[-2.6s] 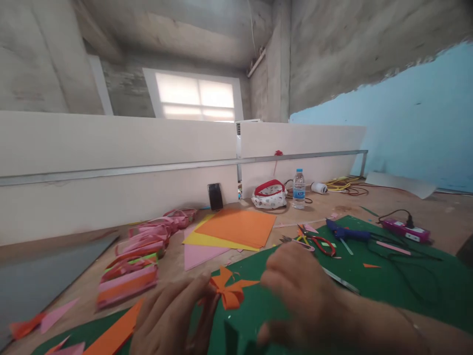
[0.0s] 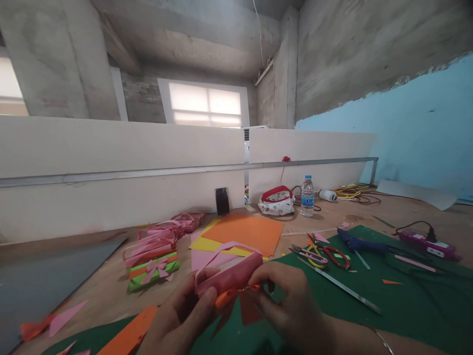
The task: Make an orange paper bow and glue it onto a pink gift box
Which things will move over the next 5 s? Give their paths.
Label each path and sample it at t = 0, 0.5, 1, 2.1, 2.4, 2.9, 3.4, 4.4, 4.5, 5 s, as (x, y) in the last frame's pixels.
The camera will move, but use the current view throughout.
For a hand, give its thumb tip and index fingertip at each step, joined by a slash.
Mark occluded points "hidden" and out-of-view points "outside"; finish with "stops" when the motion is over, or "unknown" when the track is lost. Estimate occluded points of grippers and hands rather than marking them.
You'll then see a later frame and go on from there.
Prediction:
orange paper bow: (235, 297) (240, 299) (245, 297) (244, 297) (245, 294) (237, 291) (232, 298) (231, 298) (232, 295) (146, 248)
pink gift box with orange band: (226, 276) (231, 274) (233, 278) (236, 283) (240, 278) (232, 277) (229, 287) (229, 287) (230, 283) (140, 237)
right hand: (251, 289)/(252, 293) (253, 288)/(251, 291) (255, 289)/(256, 294) (254, 287)/(253, 263) (253, 282)/(260, 244) (250, 277)/(258, 245) (246, 287)/(246, 258) (245, 279)/(247, 263) (245, 277)/(247, 263) (251, 270)/(249, 266)

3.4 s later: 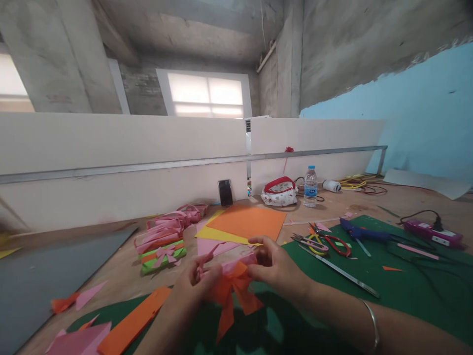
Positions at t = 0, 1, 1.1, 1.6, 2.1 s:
orange paper bow: (234, 281) (233, 281) (234, 278) (152, 236) (90, 239)
pink gift box with orange band: (229, 270) (231, 270) (232, 267) (151, 224) (80, 232)
left hand: (225, 261)/(215, 254) (194, 250)/(201, 252) (203, 253)/(205, 257) (121, 224)/(125, 222) (40, 239)/(46, 240)
right hand: (247, 272)/(247, 246) (246, 264)/(248, 250) (246, 263)/(248, 250) (252, 256)/(250, 252) (252, 264)/(253, 267)

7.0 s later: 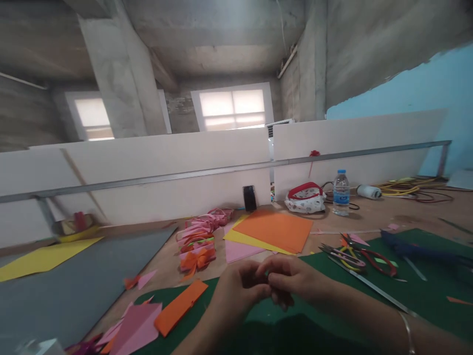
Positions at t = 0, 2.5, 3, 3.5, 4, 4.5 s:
folded orange paper strip: (181, 307) (181, 307) (191, 306) (218, 337) (232, 333) (250, 282)

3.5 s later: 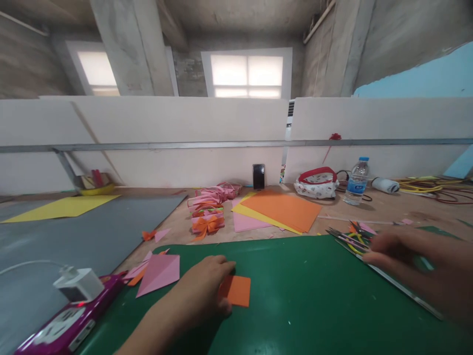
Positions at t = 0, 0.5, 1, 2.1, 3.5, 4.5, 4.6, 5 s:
folded orange paper strip: (228, 290) (242, 289) (260, 250) (263, 276) (272, 270) (271, 273) (270, 273) (266, 274)
left hand: (223, 306)/(236, 272) (246, 279)/(253, 263) (253, 258)/(251, 255) (234, 283)/(243, 283) (256, 277)/(256, 287) (260, 280)/(253, 290) (259, 280)/(253, 290) (250, 276)/(245, 287)
right hand: (353, 247)/(362, 249) (267, 264)/(261, 254) (277, 243)/(273, 233) (287, 269)/(280, 272) (294, 276)/(292, 280) (283, 282)/(287, 281) (283, 277)/(288, 281) (284, 271)/(287, 276)

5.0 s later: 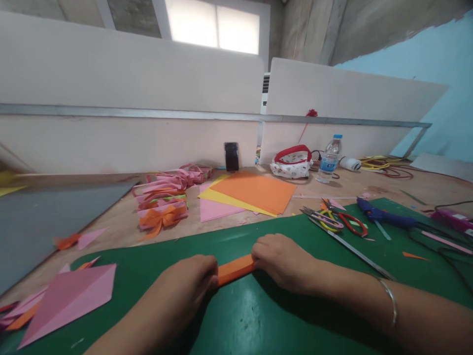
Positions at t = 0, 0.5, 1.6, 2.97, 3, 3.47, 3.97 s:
folded orange paper strip: (235, 269) (234, 269) (236, 268) (239, 265) (239, 265) (247, 265) (233, 270)
left hand: (215, 277)/(208, 291) (212, 277)/(206, 291) (212, 278)/(209, 284) (231, 279)/(242, 281) (231, 279)/(241, 283) (230, 282)/(240, 286) unknown
right hand: (256, 262)/(259, 267) (256, 262)/(260, 266) (262, 265)/(261, 258) (255, 276)/(261, 278) (255, 277)/(263, 279) (288, 276)/(297, 285) (258, 281)/(259, 286)

